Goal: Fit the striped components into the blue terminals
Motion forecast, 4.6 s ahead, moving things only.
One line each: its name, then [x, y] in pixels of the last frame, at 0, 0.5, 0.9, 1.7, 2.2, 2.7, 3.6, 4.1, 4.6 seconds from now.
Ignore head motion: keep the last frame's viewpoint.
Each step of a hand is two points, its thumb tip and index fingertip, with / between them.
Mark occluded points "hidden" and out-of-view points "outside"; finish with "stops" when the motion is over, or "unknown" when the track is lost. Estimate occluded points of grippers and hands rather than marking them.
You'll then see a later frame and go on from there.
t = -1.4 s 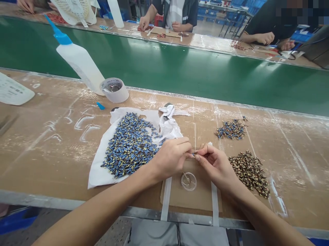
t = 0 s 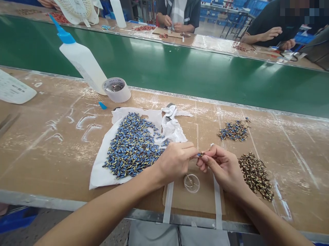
small blue terminal: [199, 155] [199, 157] [200, 150] [198, 151] [236, 128] [240, 126] hidden hidden hidden
brown and gold striped component: [203, 153] [202, 154] [203, 148] [201, 149] [238, 126] [242, 124] hidden hidden hidden
small blue terminal: hidden hidden hidden hidden hidden [156, 125] [182, 146] [183, 141] [188, 142]
left hand: [192, 154]/[193, 163] [194, 156]/[193, 163] [193, 151]/[194, 158] [196, 155]/[192, 161] [157, 134]/[158, 133] [156, 127]/[156, 129] [181, 145]/[185, 148] [185, 141]/[183, 144] [188, 144]/[192, 144]
right hand: [203, 157]/[205, 163] [202, 157]/[207, 164] [205, 150]/[204, 154] [203, 152]/[201, 153] [237, 130]/[236, 128] [242, 129]/[238, 128] [194, 178]/[190, 175] [191, 177]/[190, 180] [190, 178]/[189, 182]

